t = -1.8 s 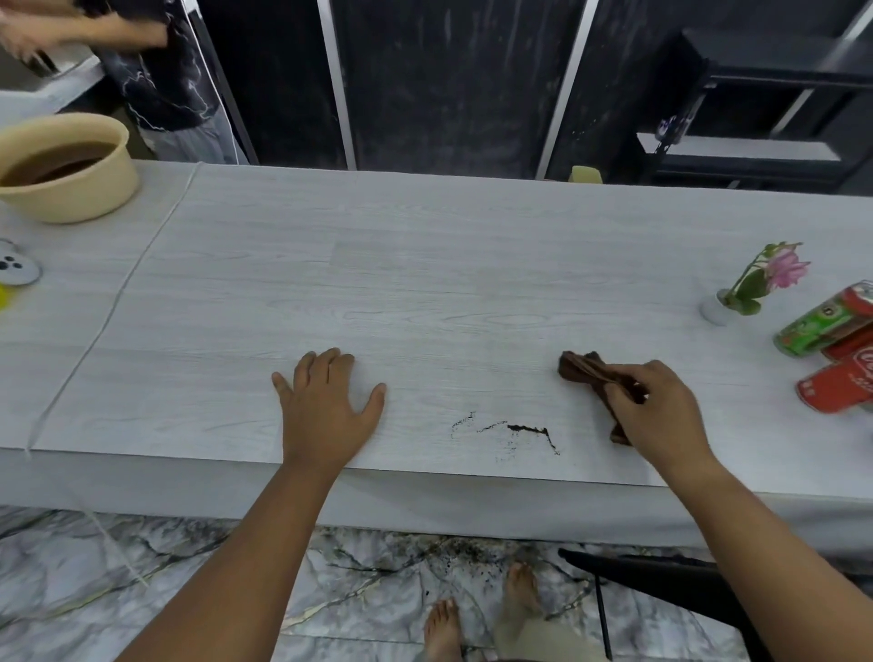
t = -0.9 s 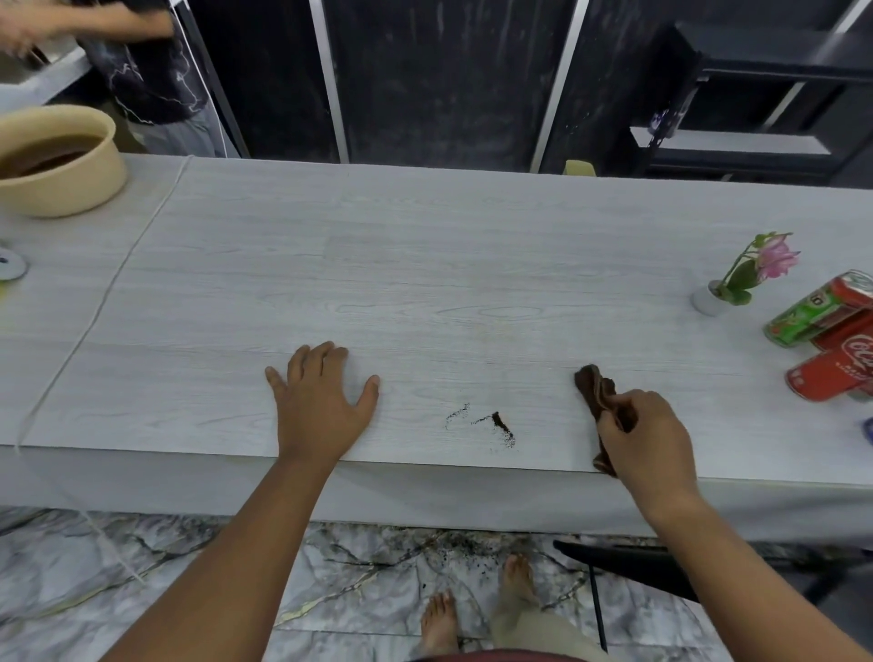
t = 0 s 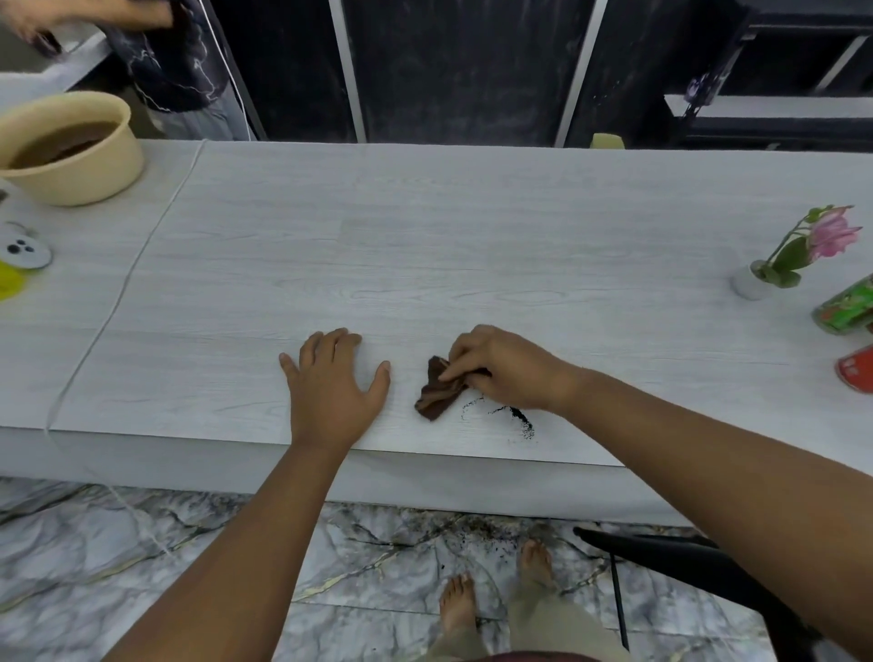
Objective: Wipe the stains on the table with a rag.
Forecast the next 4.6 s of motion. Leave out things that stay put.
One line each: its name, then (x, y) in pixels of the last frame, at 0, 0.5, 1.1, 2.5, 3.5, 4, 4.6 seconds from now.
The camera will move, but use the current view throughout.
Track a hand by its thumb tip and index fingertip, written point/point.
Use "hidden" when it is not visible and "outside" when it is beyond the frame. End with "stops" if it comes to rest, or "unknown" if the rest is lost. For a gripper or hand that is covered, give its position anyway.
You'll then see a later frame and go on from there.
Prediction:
brown rag: (442, 386) (488, 360) (530, 357) (621, 321) (644, 322) (645, 478) (698, 403)
left hand: (382, 367)/(356, 344) (382, 366)/(357, 343) (383, 367)/(356, 344) (384, 365)/(360, 345) (529, 390)/(492, 346) (532, 391)/(494, 349) (639, 415)/(634, 363)
right hand: (470, 376)/(443, 375) (512, 347)/(486, 343) (550, 364)/(535, 340) (631, 332)/(617, 314) (643, 339)/(628, 321) (647, 476)/(624, 456) (709, 429)/(719, 384)

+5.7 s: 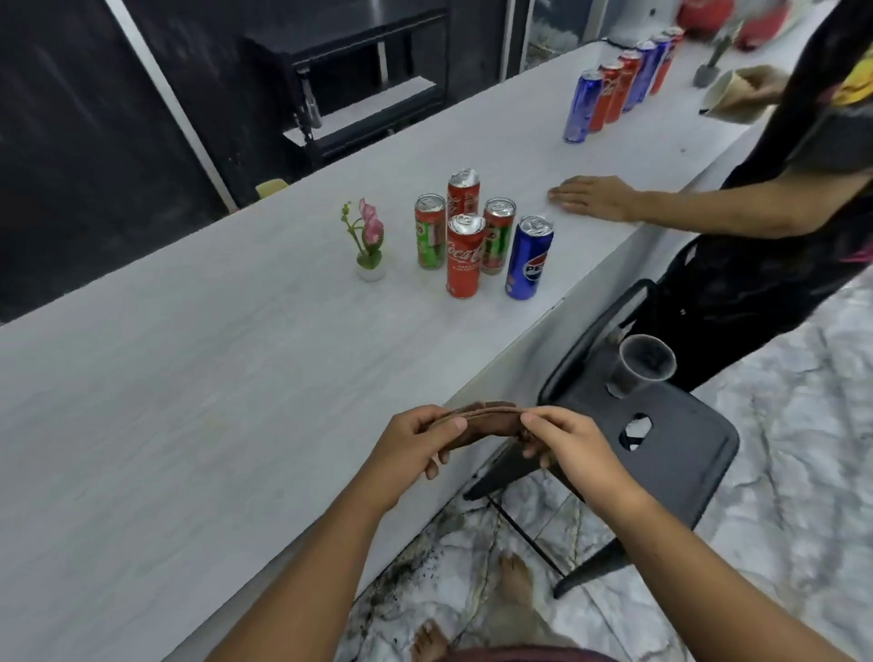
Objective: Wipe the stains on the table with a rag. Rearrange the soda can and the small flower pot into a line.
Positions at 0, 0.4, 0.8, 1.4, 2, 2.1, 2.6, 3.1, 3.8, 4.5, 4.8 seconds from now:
brown rag: (484, 420) (638, 444) (680, 468) (669, 475) (686, 505) (689, 512) hidden hidden hidden hidden hidden
red Coca-Cola can: (465, 257) (465, 257) (465, 257) (465, 257) (465, 257) (465, 257) (465, 257) (466, 254) (334, 318) (168, 395) (153, 404)
blue Pepsi can: (528, 258) (528, 258) (528, 258) (528, 258) (528, 258) (528, 258) (528, 258) (532, 258) (412, 287) (235, 349) (224, 352)
left hand: (460, 418)/(464, 424) (608, 437)/(605, 442) (647, 456)/(645, 455) (642, 463)/(645, 441) (542, 432)/(546, 406) (512, 425)/(515, 397) (460, 340)/(441, 300) (488, 278)/(452, 240) (364, 331)/(323, 316) (210, 404)/(156, 395) (196, 419)/(147, 410)
right hand: (527, 412)/(514, 418) (671, 456)/(658, 457) (694, 493)/(688, 490) (673, 491)/(688, 476) (590, 443)/(600, 418) (573, 435)/(582, 408) (520, 342)/(539, 307) (509, 285)/(528, 255) (397, 323)/(411, 288) (232, 392)/(243, 347) (217, 398)/(238, 357)

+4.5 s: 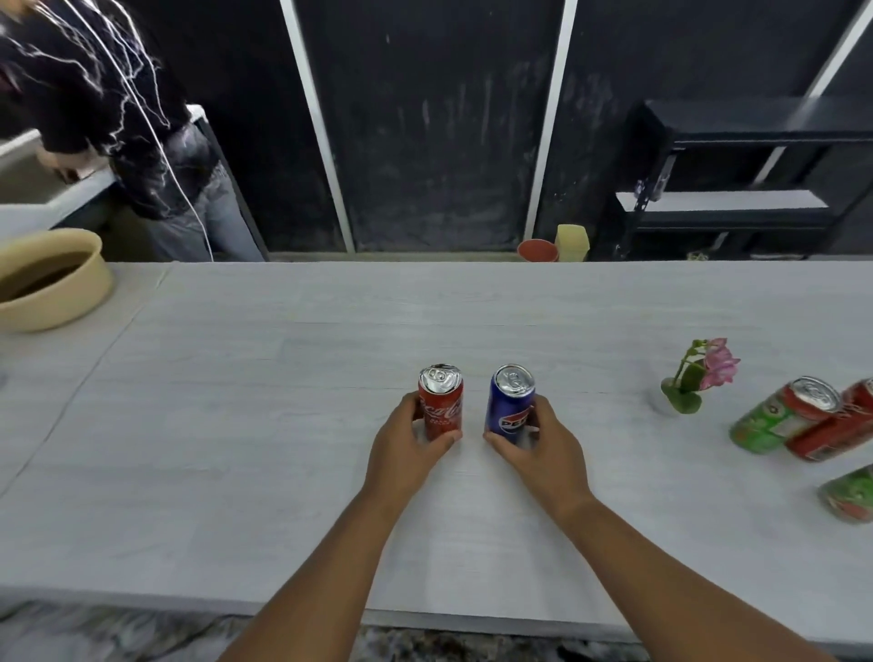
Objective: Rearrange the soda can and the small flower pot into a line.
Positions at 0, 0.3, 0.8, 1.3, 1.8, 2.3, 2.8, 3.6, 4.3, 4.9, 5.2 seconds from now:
blue Pepsi can: (510, 403) (499, 398) (492, 401) stops
green Milo can: (783, 416) (783, 416) (783, 416) (783, 416) (783, 416) (783, 416) (784, 424) (716, 453) (472, 462) (366, 410) (364, 401)
green Milo can: (851, 494) (851, 494) (851, 494) (851, 494) (851, 494) (851, 494) outside (809, 479) (581, 422) (557, 409) (557, 409)
left hand: (461, 431)/(430, 391) (443, 433)/(417, 397) (439, 440)/(420, 403) (440, 488)/(408, 448) (598, 530)/(590, 499) (756, 475)/(733, 419) (765, 462)/(750, 403) (719, 496)/(688, 445) (486, 500)/(458, 458) (385, 445)/(361, 411) (385, 436)/(361, 406)
right hand: (485, 437)/(514, 403) (471, 433)/(504, 407) (462, 441)/(504, 419) (485, 466)/(535, 406) (647, 508)/(690, 479) (842, 521)/outside (846, 494)/outside (768, 496)/(788, 492) (553, 448)/(576, 430) (535, 444)/(558, 414) (531, 446)/(564, 416)

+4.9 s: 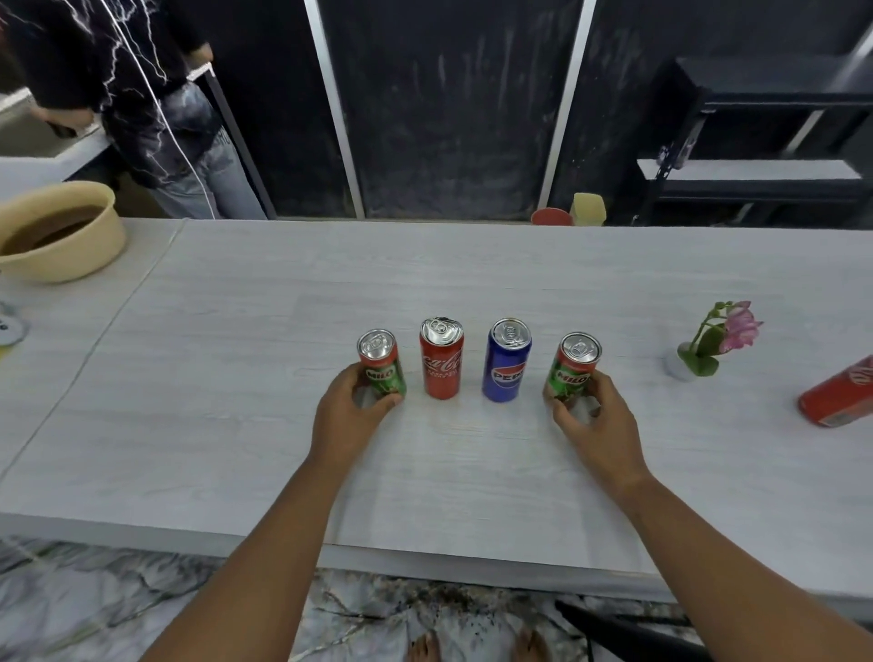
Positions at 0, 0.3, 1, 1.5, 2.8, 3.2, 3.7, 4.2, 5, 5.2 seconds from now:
red Coca-Cola can: (839, 396) (839, 396) (839, 396) (839, 396) (861, 387) (837, 390) (807, 398) (733, 400) (639, 375) (636, 375)
left hand: (400, 399)/(376, 367) (399, 391)/(376, 362) (397, 393)/(377, 364) (398, 408)/(367, 377) (578, 467)/(577, 444) (580, 467)/(577, 444) (581, 465)/(577, 443) (531, 486)/(533, 454) (502, 490)/(503, 457) (502, 490)/(503, 457)
right hand: (549, 402)/(573, 374) (544, 404)/(578, 376) (546, 403)/(574, 376) (548, 407)/(584, 370) (816, 407)/(868, 386) (794, 413)/(827, 399) (770, 431)/(796, 409) (700, 434)/(740, 410) (607, 408)/(644, 381) (608, 413)/(640, 382)

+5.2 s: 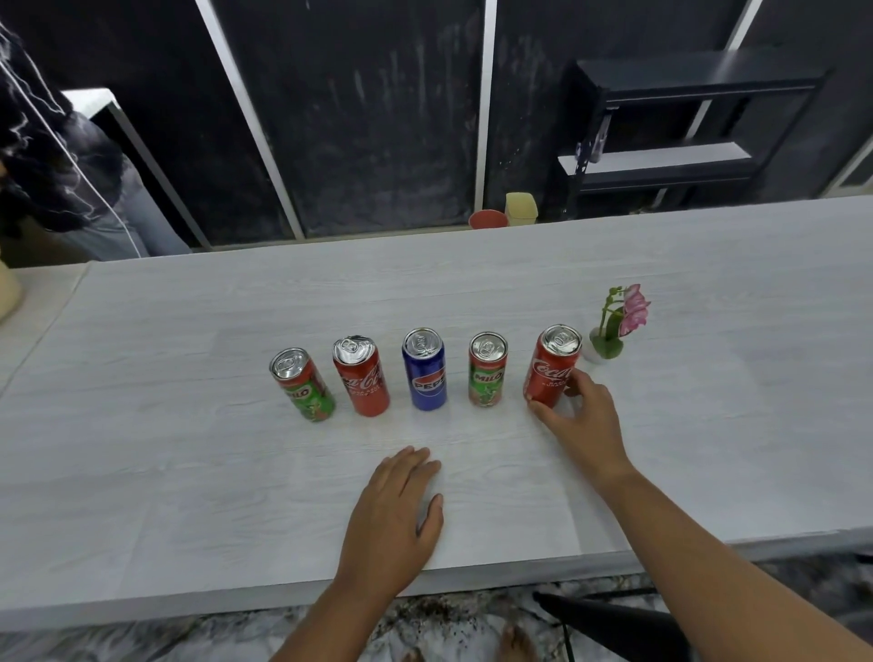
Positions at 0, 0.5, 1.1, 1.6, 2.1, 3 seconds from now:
small pot with pink flower: (607, 336) (607, 336) (607, 336) (608, 338) (628, 353) (454, 451)
left hand: (436, 499)/(435, 465) (434, 498)/(434, 465) (436, 499)/(436, 463) (436, 499)/(437, 464) (437, 498)/(437, 464) (321, 497)/(323, 468)
right hand: (530, 406)/(558, 372) (529, 404)/(558, 372) (601, 393)/(621, 367) (584, 354)/(613, 339) (607, 371)/(628, 359) (436, 475)/(450, 450)

